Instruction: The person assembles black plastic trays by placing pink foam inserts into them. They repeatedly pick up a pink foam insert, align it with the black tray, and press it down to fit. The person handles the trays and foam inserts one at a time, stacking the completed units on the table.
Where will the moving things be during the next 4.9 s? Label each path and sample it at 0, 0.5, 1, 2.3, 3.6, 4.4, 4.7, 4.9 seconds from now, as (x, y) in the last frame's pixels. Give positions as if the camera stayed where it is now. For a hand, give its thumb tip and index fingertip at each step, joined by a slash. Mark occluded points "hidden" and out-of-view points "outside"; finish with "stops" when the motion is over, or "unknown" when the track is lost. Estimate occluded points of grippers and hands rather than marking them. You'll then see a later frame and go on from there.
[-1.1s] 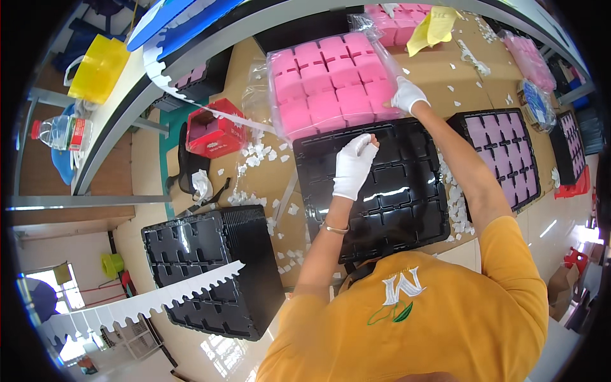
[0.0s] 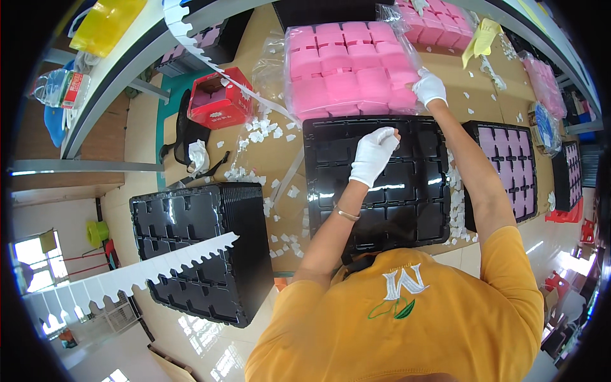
pink foam insert sheet with cross-shaped cutouts: (350, 70) (351, 69) (346, 58) (355, 69) (374, 161) (383, 167) (378, 168) (378, 170)
left hand: (396, 137)/(396, 131) (402, 105)/(404, 100) (324, 73)/(333, 70) (370, 83)/(394, 87) (317, 207)/(302, 185) (322, 218)/(317, 202) (315, 221)/(313, 206) (319, 224)/(317, 208)
right hand: (405, 84)/(416, 72) (411, 41)/(404, 40) (425, 42)/(416, 41) (425, 59)/(413, 55) (433, 199)/(436, 177) (437, 209)/(438, 189) (431, 213)/(425, 198) (432, 214)/(427, 199)

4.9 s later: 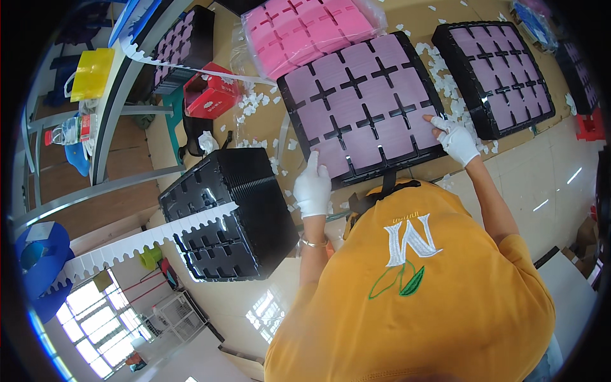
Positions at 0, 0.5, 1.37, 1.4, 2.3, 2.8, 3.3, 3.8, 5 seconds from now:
left hand: (321, 166)/(316, 152) (322, 166)/(316, 152) (324, 168)/(320, 155) (324, 168)/(320, 156) (314, 176)/(315, 168) (312, 163)/(317, 156) (315, 120)/(297, 105) (323, 104)/(305, 87) (345, 178)/(329, 159)
right hand: (436, 130)/(426, 117) (434, 130)/(424, 119) (437, 134)/(428, 124) (437, 134)/(428, 124) (454, 127)/(448, 126) (441, 123)/(434, 115) (415, 84)/(415, 61) (391, 76)/(391, 55) (424, 158)/(430, 131)

